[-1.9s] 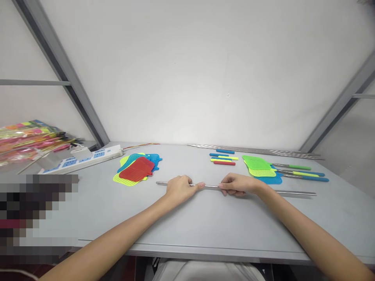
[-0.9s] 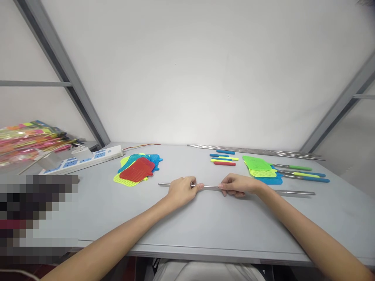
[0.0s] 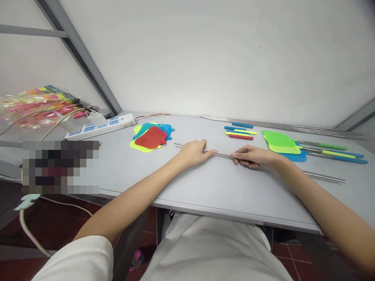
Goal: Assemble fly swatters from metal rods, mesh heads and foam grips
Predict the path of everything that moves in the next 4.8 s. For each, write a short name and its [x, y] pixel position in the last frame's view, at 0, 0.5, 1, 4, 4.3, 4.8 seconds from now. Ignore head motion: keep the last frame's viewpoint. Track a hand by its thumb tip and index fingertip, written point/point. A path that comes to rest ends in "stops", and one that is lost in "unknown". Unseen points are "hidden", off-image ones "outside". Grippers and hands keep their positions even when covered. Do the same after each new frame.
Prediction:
left hand: [217, 151]/[204, 151] [215, 152]/[197, 157] [217, 151]/[200, 159] [216, 151]/[201, 160] [217, 152]/[202, 160] [219, 155]/[208, 155]
right hand: [234, 155]/[237, 165] [234, 155]/[238, 166] [237, 155]/[241, 166] [250, 160]/[241, 154] [225, 152]/[225, 160] [226, 156]/[230, 166]

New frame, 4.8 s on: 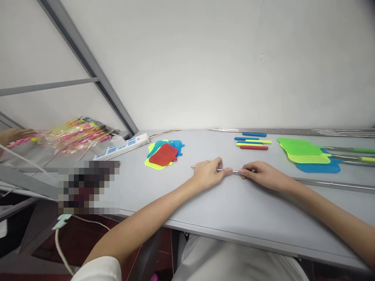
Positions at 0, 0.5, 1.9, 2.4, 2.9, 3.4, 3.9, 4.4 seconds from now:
left hand: [233, 169]/[221, 170] [232, 171]/[224, 167] [235, 171]/[216, 179] stops

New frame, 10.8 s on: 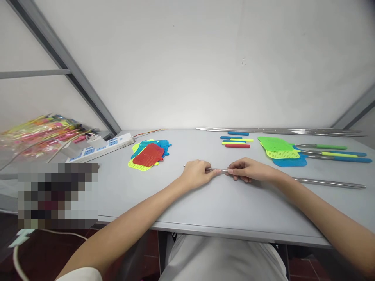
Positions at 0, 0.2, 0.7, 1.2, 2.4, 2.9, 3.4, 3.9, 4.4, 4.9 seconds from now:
bunch of thin metal rods: [260, 175] [262, 174] [252, 165] [247, 164] [251, 165] [252, 166] [251, 165] [276, 183] [275, 181] [275, 177]
left hand: [221, 170]/[206, 177] [222, 170]/[208, 177] [212, 164]/[197, 169] [213, 164]/[198, 173] [210, 167]/[202, 166] [209, 168]/[207, 168] [211, 166]/[206, 168] [229, 177]/[219, 179] [222, 173]/[214, 177] [221, 176]/[215, 179]
right hand: [230, 172]/[232, 179] [233, 171]/[236, 178] [251, 157]/[253, 165] [261, 153]/[263, 162] [253, 161]/[259, 168] [252, 161]/[259, 166] [250, 161]/[259, 169] [232, 179]/[237, 187] [235, 175]/[237, 185] [238, 176]/[241, 186]

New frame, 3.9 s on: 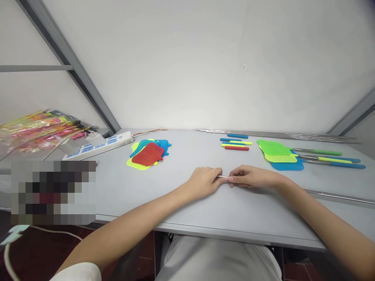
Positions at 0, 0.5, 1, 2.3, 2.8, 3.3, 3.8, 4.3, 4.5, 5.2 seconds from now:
bunch of thin metal rods: [274, 186] [273, 184] [273, 180] [274, 185] [275, 185] [275, 186] [276, 184] [282, 189] [282, 187] [282, 191]
left hand: [228, 178]/[218, 180] [221, 175]/[213, 178] [220, 178]/[214, 180] [223, 178]/[216, 184] [222, 177]/[214, 184] [217, 175]/[212, 179] [218, 177]/[210, 183] [219, 184]/[214, 187] [221, 186]/[215, 189] [219, 188]/[216, 191]
right hand: [231, 181]/[235, 189] [234, 177]/[235, 187] [237, 178]/[240, 188] [233, 180]/[237, 190] [233, 179]/[235, 188] [234, 178]/[237, 189] [234, 178]/[237, 189] [235, 182]/[239, 194] [236, 184]/[239, 195] [233, 186]/[237, 198]

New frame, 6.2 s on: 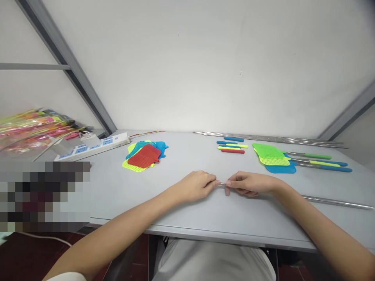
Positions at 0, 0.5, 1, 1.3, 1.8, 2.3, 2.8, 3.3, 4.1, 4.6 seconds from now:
bunch of thin metal rods: [275, 193] [275, 192] [276, 189] [275, 189] [275, 186] [281, 190] [281, 198] [282, 195] stops
left hand: [219, 183]/[211, 191] [217, 175]/[207, 184] [213, 176]/[206, 183] [213, 180]/[206, 186] [216, 191]/[207, 195] [220, 193]/[212, 198] [220, 193]/[212, 199] [220, 193]/[213, 198] [219, 185]/[215, 190] [220, 187]/[216, 191]
right hand: [229, 183]/[228, 197] [231, 179]/[231, 193] [232, 179]/[237, 194] [232, 181]/[237, 196] [233, 187]/[240, 200] [236, 190]/[246, 203] [232, 192]/[241, 204] [232, 191]/[240, 204] [229, 186]/[228, 196] [229, 186]/[229, 197]

